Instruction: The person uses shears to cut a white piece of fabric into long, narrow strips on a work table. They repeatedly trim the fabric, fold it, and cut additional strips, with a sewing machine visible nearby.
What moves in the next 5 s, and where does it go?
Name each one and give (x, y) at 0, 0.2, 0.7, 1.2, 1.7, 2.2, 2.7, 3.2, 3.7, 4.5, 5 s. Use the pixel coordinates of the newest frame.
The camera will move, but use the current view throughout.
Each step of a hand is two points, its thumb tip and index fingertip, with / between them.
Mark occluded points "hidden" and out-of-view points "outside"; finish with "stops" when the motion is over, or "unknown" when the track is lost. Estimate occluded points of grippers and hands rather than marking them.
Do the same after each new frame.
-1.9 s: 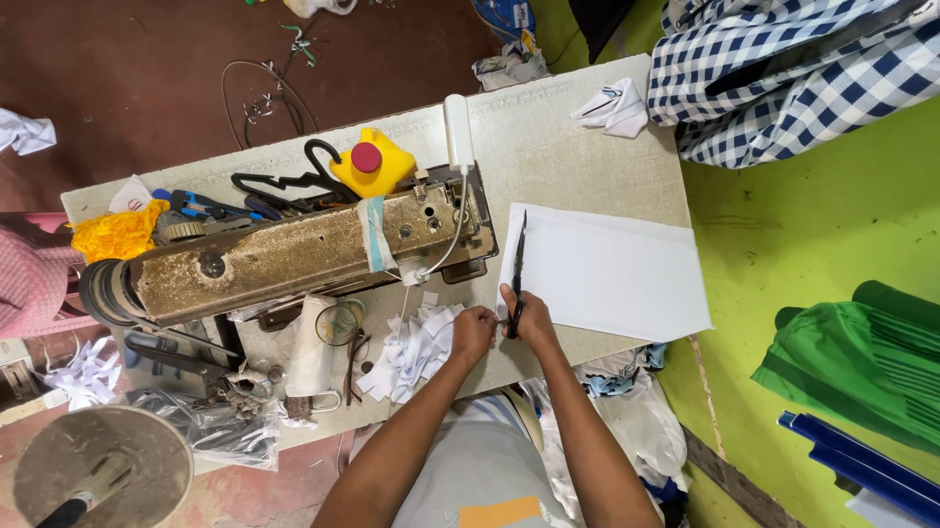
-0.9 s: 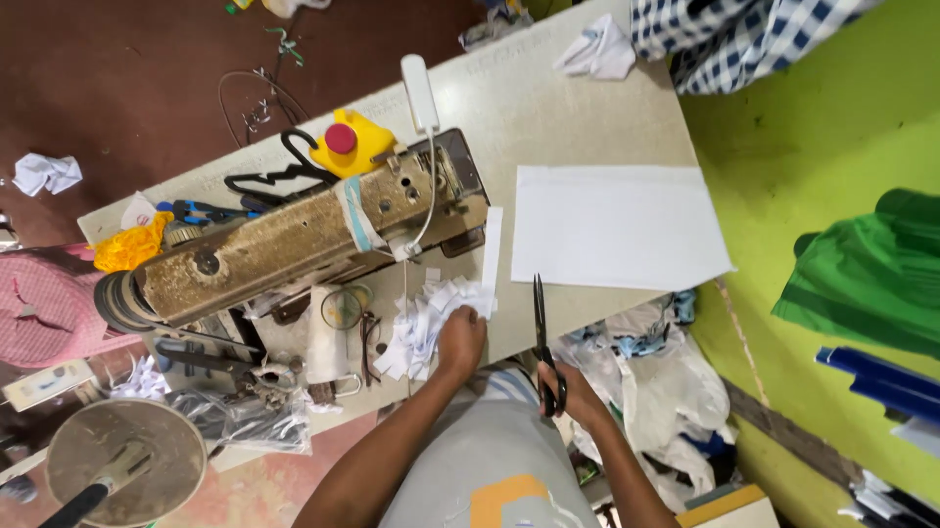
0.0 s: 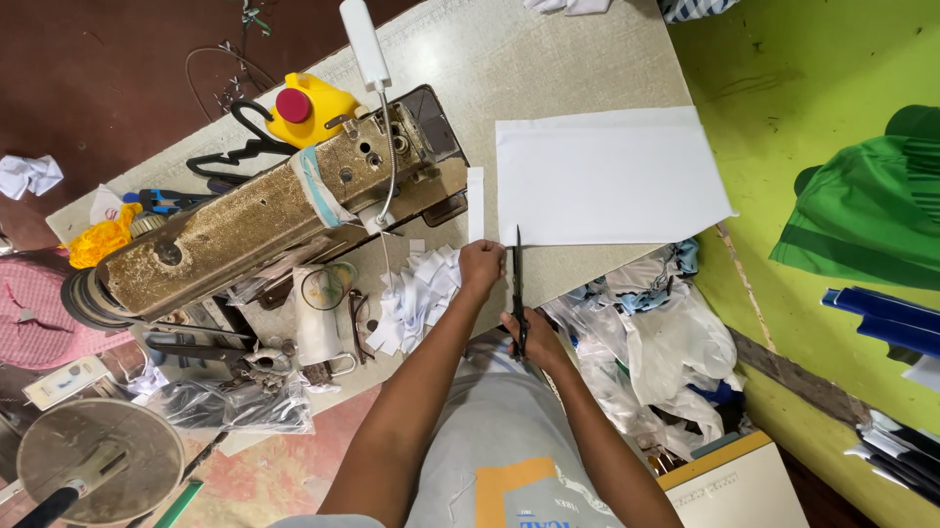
black shears: (519, 296) (518, 295) (515, 296) (515, 275) (513, 260) (511, 252) (511, 234) (510, 217) (508, 210) (505, 204) (505, 219)
right hand: (498, 312)/(510, 329) (498, 310)/(510, 327) (497, 311)/(507, 332) (496, 289)/(507, 310) (495, 272)/(508, 295) (497, 265)/(506, 292) (495, 244)/(507, 272) (493, 223)/(506, 257) (489, 220)/(507, 251) (487, 209)/(502, 244) (487, 230)/(502, 263)

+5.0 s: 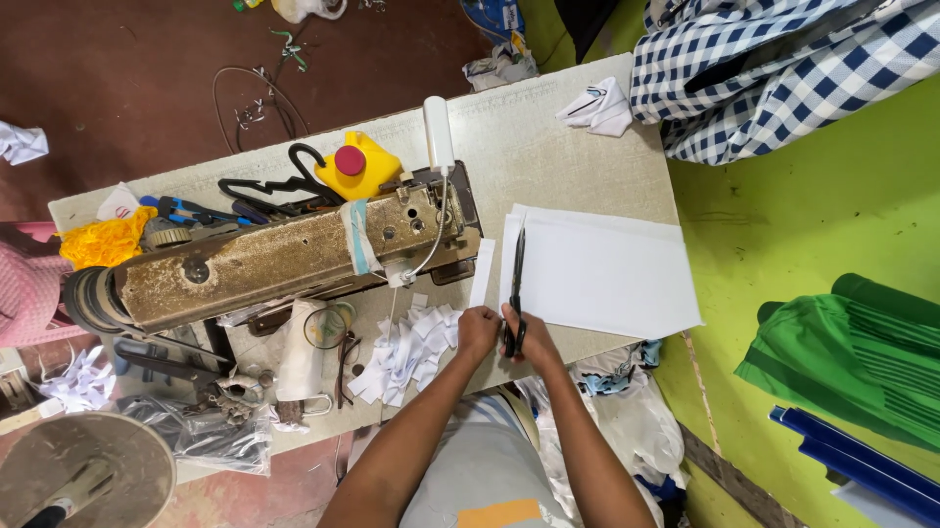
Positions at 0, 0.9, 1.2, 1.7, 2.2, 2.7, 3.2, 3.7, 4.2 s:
black shears: (515, 293) (520, 262) (525, 273) (530, 395) (529, 373) (530, 366) (527, 366) (528, 348) (532, 330)
right hand: (499, 301)/(504, 333) (511, 260)/(505, 294) (521, 274)/(512, 306) (523, 408)/(519, 432) (517, 384)/(517, 405) (514, 378)/(516, 395) (511, 376)/(512, 395) (512, 358)/(514, 378) (514, 336)/(516, 361)

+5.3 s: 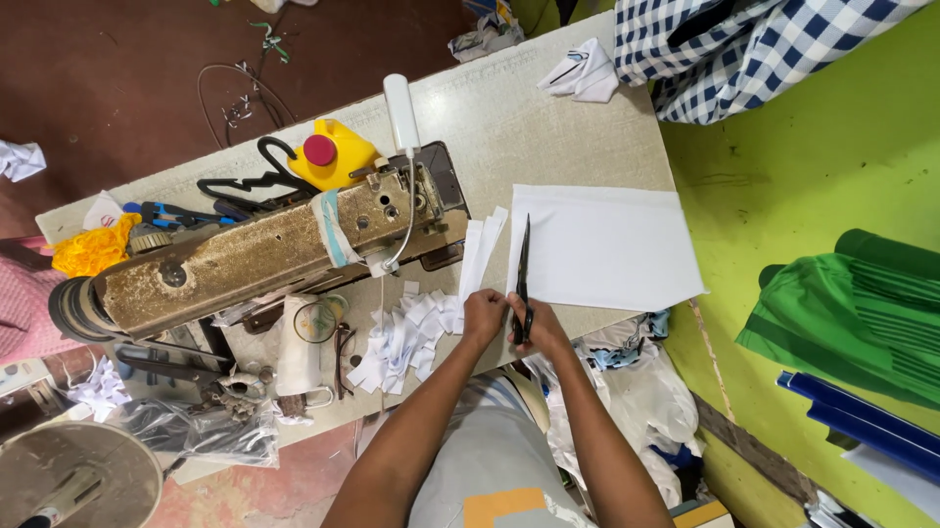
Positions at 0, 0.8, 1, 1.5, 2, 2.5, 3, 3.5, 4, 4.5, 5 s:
black shears: (521, 285) (522, 256) (520, 256) (521, 247) (542, 373) (536, 354) (537, 348) (536, 345) (536, 329) (539, 312) (540, 298)
white fabric strip: hidden (516, 240) (514, 240) (511, 241) (499, 254) (500, 245) stops
left hand: (503, 298)/(504, 304) (504, 297)/(505, 301) (504, 297)/(505, 300) (504, 297)/(505, 300) (484, 314)/(479, 316) (521, 294)/(518, 301) stops
right hand: (506, 291)/(512, 319) (507, 260)/(513, 292) (506, 260)/(512, 293) (504, 250)/(512, 284) (539, 386)/(537, 417) (526, 367)/(523, 383) (519, 359)/(523, 376) (521, 358)/(523, 376) (521, 340)/(523, 361) (522, 321)/(526, 345) (522, 306)/(528, 331)

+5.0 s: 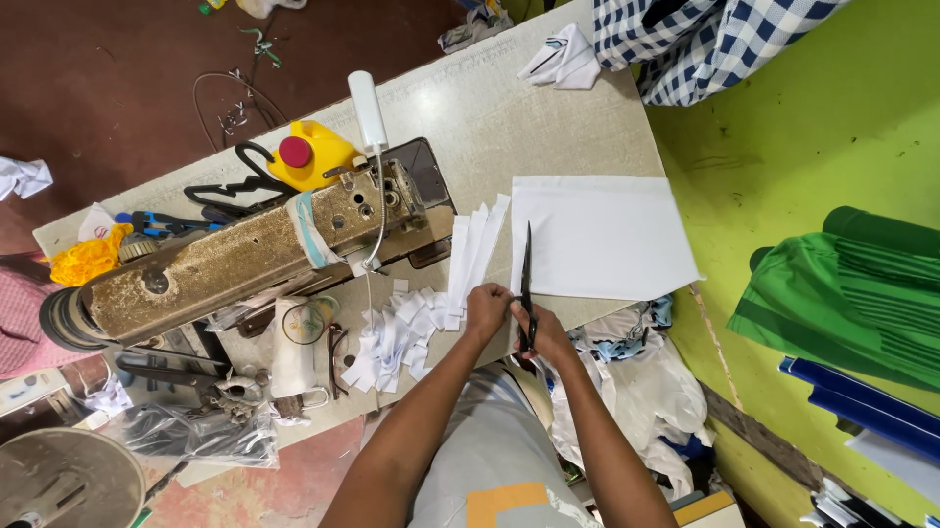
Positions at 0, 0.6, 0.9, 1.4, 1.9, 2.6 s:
black shears: (526, 293) (524, 274) (522, 274) (523, 257) (522, 241) (550, 290)
white fabric strip: hidden hidden hidden (514, 236) (515, 232) (506, 264)
left hand: (508, 292)/(508, 296) (508, 292)/(508, 298) (508, 293)/(508, 299) (508, 294)/(509, 296) (508, 292)/(509, 296) (492, 315)/(488, 316)
right hand: (507, 302)/(515, 327) (505, 280)/(514, 310) (505, 282)/(514, 309) (507, 263)/(516, 294) (506, 243)/(516, 281) (549, 301)/(537, 329)

